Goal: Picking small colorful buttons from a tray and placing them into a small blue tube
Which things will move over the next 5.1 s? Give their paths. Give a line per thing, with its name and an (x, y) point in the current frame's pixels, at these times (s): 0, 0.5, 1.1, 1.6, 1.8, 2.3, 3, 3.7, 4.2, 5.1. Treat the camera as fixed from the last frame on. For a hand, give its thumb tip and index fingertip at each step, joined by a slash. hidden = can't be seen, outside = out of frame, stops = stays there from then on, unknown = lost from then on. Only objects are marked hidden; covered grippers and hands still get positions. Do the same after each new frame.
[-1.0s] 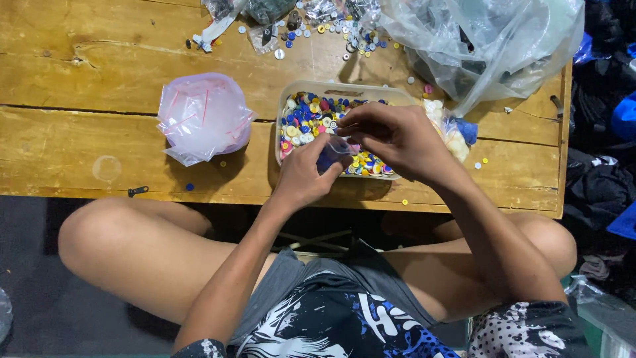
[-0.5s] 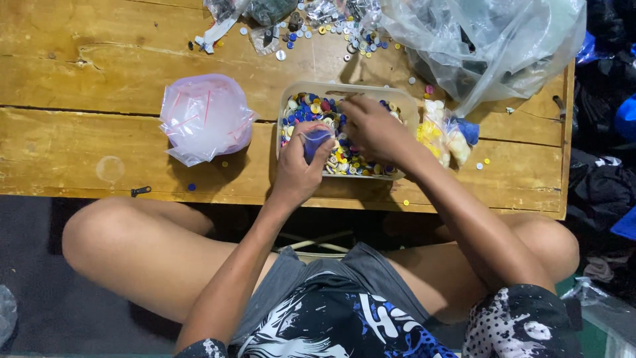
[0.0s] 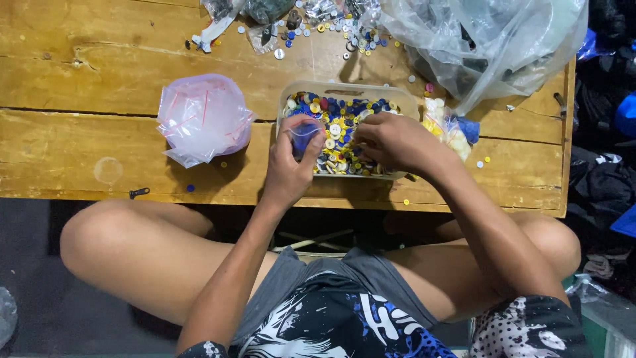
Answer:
small clear bag of blue buttons: (304, 137) (306, 136) (308, 136) (312, 138) (314, 142) (316, 143) (319, 146) (330, 154) (333, 155) (300, 136)
small blue button: hidden hidden hidden hidden hidden hidden (363, 124) (345, 144) hidden hidden
left hand: (319, 135)/(311, 121) (323, 133)/(315, 120) (325, 131)/(317, 117) (329, 136)/(322, 120) (329, 140)/(323, 124) (330, 143)/(324, 127) (332, 148)/(325, 128) (334, 165)/(338, 138) (337, 169)/(341, 141) (307, 129)/(309, 123)
right hand: (364, 151)/(359, 142) (345, 127)/(326, 107) (333, 129)/(328, 117) (355, 131)/(340, 119) (358, 140)/(349, 121) (361, 122)/(358, 116) (367, 127)/(366, 111) (354, 141)/(350, 125) (353, 138)/(350, 123) (338, 126)/(329, 110)

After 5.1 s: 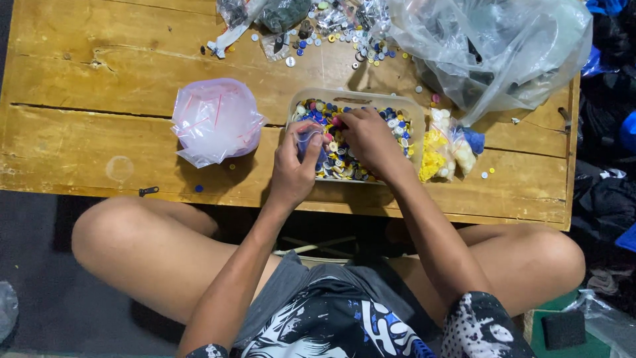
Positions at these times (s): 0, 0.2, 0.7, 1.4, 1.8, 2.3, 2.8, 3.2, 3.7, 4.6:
small clear bag of blue buttons: (309, 141) (310, 142) (317, 147) (333, 157) (318, 150) (306, 141) (293, 139) (292, 140) (308, 147) (317, 154)
left hand: (317, 135)/(319, 130) (318, 134)/(319, 128) (329, 140)/(328, 131) (336, 167)/(342, 144) (329, 144)/(333, 137) (319, 136)/(317, 128) (302, 130)/(300, 124) (305, 132)/(304, 127) (322, 141)/(319, 133) (332, 149)/(328, 140)
right hand: (345, 134)/(337, 118) (343, 141)/(332, 120) (353, 132)/(351, 116) (353, 150)/(340, 138) (379, 130)/(369, 117) (345, 121)/(344, 114) (305, 130)/(309, 106) (333, 129)/(322, 115) (370, 144)/(361, 129) (360, 125)/(353, 128)

